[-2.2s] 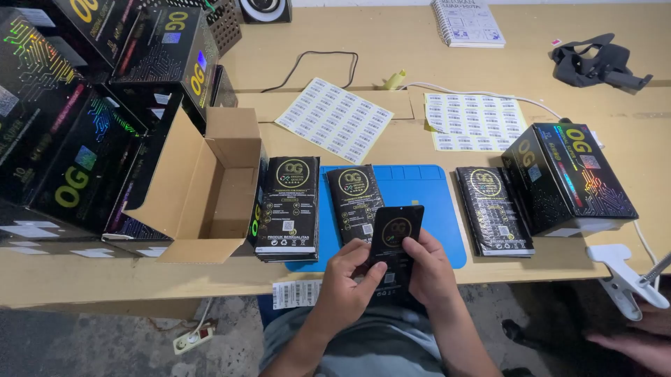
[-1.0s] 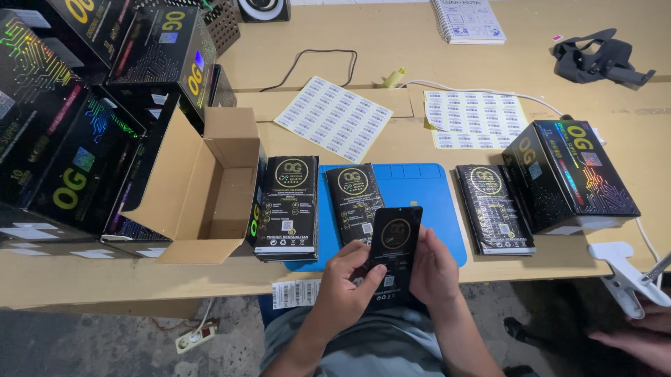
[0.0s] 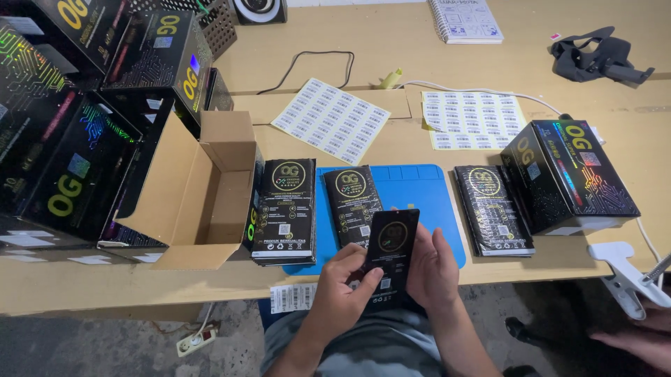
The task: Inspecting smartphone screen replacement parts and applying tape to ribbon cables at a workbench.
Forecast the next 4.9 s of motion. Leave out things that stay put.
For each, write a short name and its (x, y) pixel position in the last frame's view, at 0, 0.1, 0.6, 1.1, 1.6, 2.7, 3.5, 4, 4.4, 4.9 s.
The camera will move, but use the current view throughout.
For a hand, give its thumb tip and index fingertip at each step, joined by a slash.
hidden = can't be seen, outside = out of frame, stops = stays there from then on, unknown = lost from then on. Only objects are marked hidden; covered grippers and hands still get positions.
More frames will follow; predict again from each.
phone screen with orange ribbon cable: (389, 258) (381, 255) (375, 247) (378, 241) (380, 244) (343, 228) (315, 220) (320, 227) (297, 231) (274, 231)
left hand: (380, 268)/(381, 274) (375, 265)/(380, 263) (362, 251)/(371, 244) (341, 243)/(361, 220) (358, 246)/(368, 245) (332, 256)/(349, 226) (312, 281)/(329, 214) (311, 287)/(331, 221) (296, 286)/(314, 222) (282, 303)/(293, 227)
right hand: (437, 228)/(395, 215) (417, 237)/(391, 227) (385, 260)/(375, 242) (391, 257)/(382, 239) (389, 261)/(381, 243) (388, 284)/(373, 261) unknown

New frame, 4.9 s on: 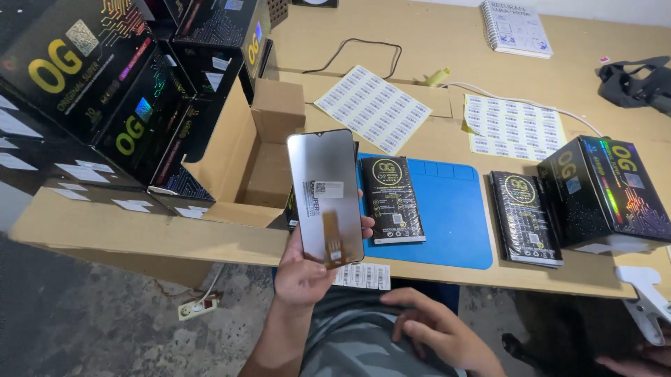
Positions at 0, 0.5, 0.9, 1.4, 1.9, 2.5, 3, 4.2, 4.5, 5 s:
phone screen with orange ribbon cable: (326, 199) (351, 210) (407, 243) (414, 253) (415, 251) (422, 265) (407, 234) (489, 230) (483, 237) (482, 240)
black OG packaging sleeve: (393, 200) (393, 200) (393, 200) (393, 200) (393, 200) (393, 200) (393, 200) (389, 199) (392, 203) (404, 227)
small white barcode sticker: hidden (396, 278) (456, 255) (434, 238) (430, 233) (437, 248) (414, 214) hidden hidden hidden
left hand: (328, 267)/(343, 199) (344, 283)/(351, 219) (406, 294)/(420, 256) (398, 305)/(416, 267) (401, 298)/(427, 261) (411, 314)/(427, 266) (398, 280)/(417, 245) (420, 244)/(421, 211) (424, 261)/(423, 239) (392, 279)/(422, 251)
right hand: (402, 320)/(384, 301) (434, 295)/(399, 293) (463, 274)/(484, 289) (427, 239)/(462, 264) (424, 235)/(471, 250) (441, 248)/(507, 194) (468, 352)/(437, 318) (500, 243)/(502, 235) (498, 242)/(493, 223) (498, 242)/(492, 224)

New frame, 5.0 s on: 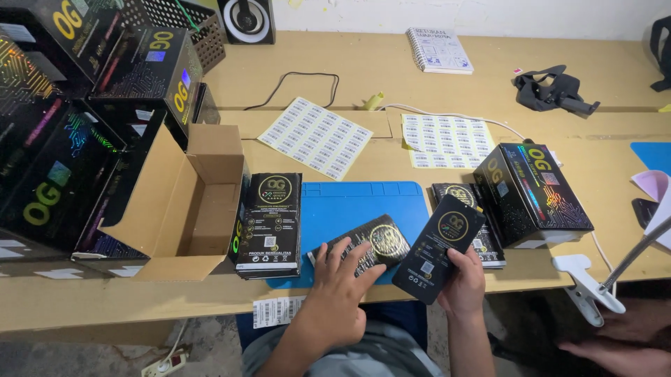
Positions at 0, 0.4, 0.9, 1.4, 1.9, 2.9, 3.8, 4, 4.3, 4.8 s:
phone screen with orange ribbon cable: (438, 249) (443, 246) (454, 246) (455, 245) (443, 246) hidden hidden hidden hidden hidden
black OG packaging sleeve: (360, 249) (360, 258) (367, 287) (372, 296) (392, 284) (405, 266) (474, 217) stops
left hand: (356, 303)/(381, 270) (380, 286)/(366, 241) (387, 320)/(364, 252) (389, 327)/(372, 261) (407, 317)/(387, 248) (423, 313)/(374, 231) (423, 309)/(422, 276) (422, 309)/(421, 279) (422, 310)/(421, 284) (421, 310)/(420, 287)
right hand: (452, 249)/(445, 232) (459, 248)/(452, 229) (470, 250)/(463, 232) (467, 249)/(461, 230) (455, 256)/(448, 232) (408, 314)/(408, 285) (500, 252)/(499, 229) (500, 258)/(491, 240) stops

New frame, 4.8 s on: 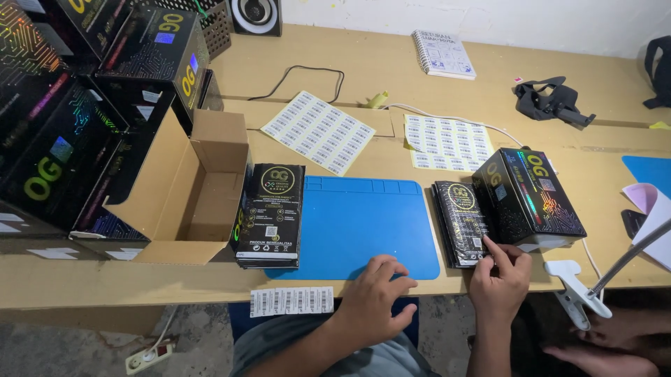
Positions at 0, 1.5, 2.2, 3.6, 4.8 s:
black OG packaging sleeve: (273, 212) (293, 273) (356, 269) (346, 248) (349, 230)
phone screen with orange ribbon cable: hidden hidden hidden (447, 214) (407, 273)
left hand: (415, 306)/(414, 285) (261, 326)/(271, 312) (328, 305)/(339, 271) (342, 319)/(352, 282) (376, 299)/(408, 276)
right hand: (493, 261)/(486, 238) (402, 268)/(391, 265) (419, 261)/(412, 256) (466, 246)/(451, 235) (434, 231)/(440, 251)

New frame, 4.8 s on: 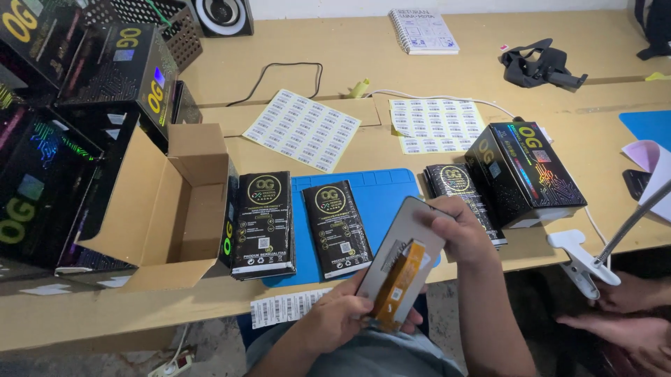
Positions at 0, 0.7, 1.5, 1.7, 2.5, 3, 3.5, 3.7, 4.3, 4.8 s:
phone screen with orange ribbon cable: (403, 265) (315, 213) (330, 220) (326, 215) (318, 220) (323, 219) (320, 215) (330, 218) (344, 228) (341, 230)
left hand: (372, 296)/(404, 267) (323, 298)/(336, 219) (337, 293)/(338, 213) (337, 286)/(334, 211) (357, 281)/(340, 219) (354, 281)/(337, 216) (325, 271)/(321, 210) (335, 273)/(330, 215) (344, 292)/(344, 226) (354, 299)/(344, 231)
right hand: (425, 219)/(434, 238) (373, 353)/(357, 310) (381, 336)/(357, 293) (376, 333)/(350, 294) (369, 345)/(344, 323) (372, 355)/(345, 335) outside/(362, 375) (378, 339)/(374, 326) (377, 302)/(370, 299) (375, 306)/(369, 306)

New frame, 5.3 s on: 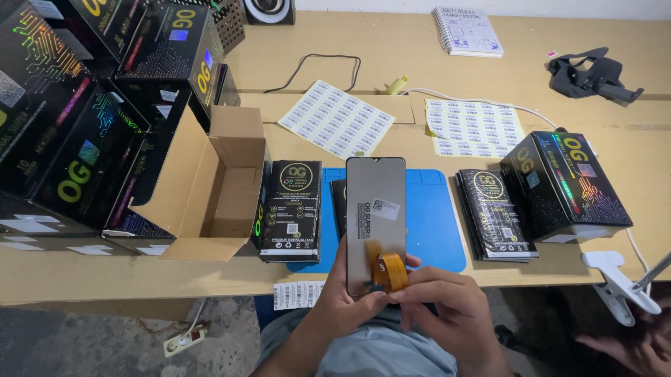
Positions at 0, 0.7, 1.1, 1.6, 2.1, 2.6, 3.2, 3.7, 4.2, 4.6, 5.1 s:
phone screen with orange ribbon cable: (376, 225) (374, 226) (371, 227) (370, 220) (370, 223) (372, 219) (387, 226) (426, 275) (449, 299) (447, 296) (398, 240)
left hand: (386, 290)/(378, 229) (381, 280)/(378, 232) (380, 283)/(377, 236) (379, 268)/(367, 227) (378, 270)/(367, 228) (392, 270)/(371, 223) (396, 278)/(383, 221) (411, 328)/(427, 257) (423, 341)/(443, 272) (424, 340)/(441, 263) (392, 286)/(380, 218)
right hand: (402, 303)/(396, 299) (418, 309)/(431, 264) (414, 309)/(404, 295) (368, 289)/(409, 233) (399, 285)/(413, 243) (379, 290)/(415, 240) (413, 290)/(419, 277) (452, 297)/(449, 299) (521, 265)/(504, 264) (515, 256)/(454, 229) (434, 219)/(436, 190)

